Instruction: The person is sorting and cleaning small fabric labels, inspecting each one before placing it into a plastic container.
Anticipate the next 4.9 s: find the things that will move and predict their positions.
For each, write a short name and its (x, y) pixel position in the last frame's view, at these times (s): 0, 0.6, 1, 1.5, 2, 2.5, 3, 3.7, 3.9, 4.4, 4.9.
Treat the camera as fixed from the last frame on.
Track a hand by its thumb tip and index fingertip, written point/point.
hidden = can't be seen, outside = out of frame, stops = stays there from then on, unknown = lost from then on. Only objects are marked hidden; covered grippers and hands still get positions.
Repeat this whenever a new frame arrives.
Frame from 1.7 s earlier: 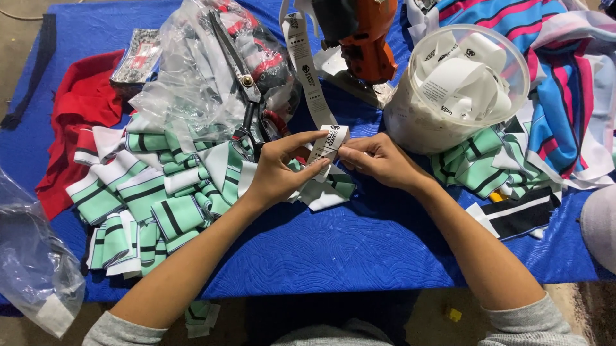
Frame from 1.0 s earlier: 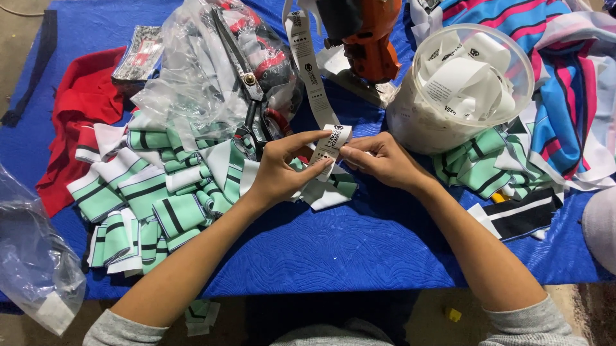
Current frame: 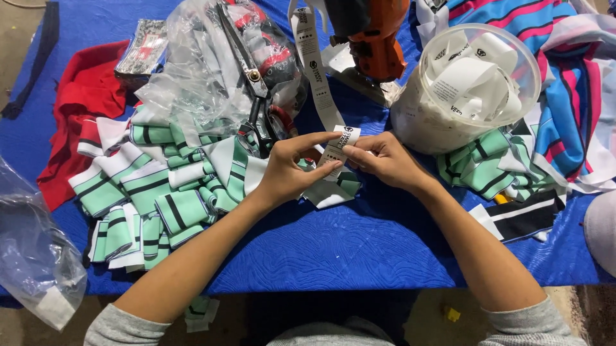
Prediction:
long white printed label strip: (321, 92) (320, 93) (320, 94) (314, 78) (316, 74) (327, 91) (323, 98) (329, 100) (334, 89) (336, 102) (332, 104)
single white fabric label: (332, 160) (332, 159) (332, 159) (314, 141) (329, 128) (431, 83) (440, 79) (467, 46) (467, 46) hidden hidden
small thread snips with white-wrapped handle: hidden hidden hidden (363, 137) (404, 104) (454, 63) (477, 48) (530, 14) (462, 68) (378, 134) (377, 136)
left hand: (338, 165)/(340, 131) (338, 165)/(340, 128) (338, 164)/(341, 127) (320, 140)/(306, 101) (321, 140)/(318, 113) (351, 193)/(360, 162) (344, 167)/(346, 149) (348, 184)/(351, 170) (345, 168)/(352, 158) (351, 181)/(347, 150) (342, 162)/(334, 134)
right hand: (341, 150)/(355, 171) (340, 149)/(354, 172) (339, 152)/(356, 175) (361, 129)/(350, 143) (378, 128)/(351, 123) (443, 64)/(452, 69) (457, 35)/(459, 41) (532, 19)/(503, 27) (440, 78)/(408, 101) (348, 142)/(362, 143) (344, 140)/(359, 142)

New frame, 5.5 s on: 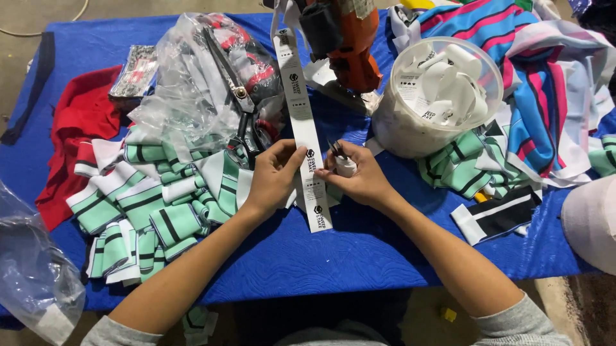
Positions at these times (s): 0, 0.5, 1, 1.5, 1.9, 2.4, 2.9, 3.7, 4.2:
long white printed label strip: (305, 130) (304, 130) (306, 128) (314, 137) (309, 146) (314, 146) (315, 146) (301, 144) (313, 148)
small thread snips with white-wrapped handle: (342, 161) (350, 161) (352, 155) (357, 152) (345, 172) (353, 154) (351, 156) (325, 157) (328, 165)
left hand: (307, 147)/(311, 146) (310, 151)/(312, 150) (310, 154)/(313, 148) (323, 176)/(322, 171) (302, 148)/(288, 124) (318, 170)/(314, 150) (309, 166)/(315, 152) (307, 159)/(305, 135) (317, 173)/(320, 147)
right hand: (317, 175)/(329, 169) (320, 173)/(336, 171) (327, 165)/(340, 166) (327, 161)/(343, 158) (323, 190)/(339, 183) (324, 167)/(340, 162) (323, 168)/(338, 163) (333, 157)/(319, 160) (332, 165)/(318, 161)

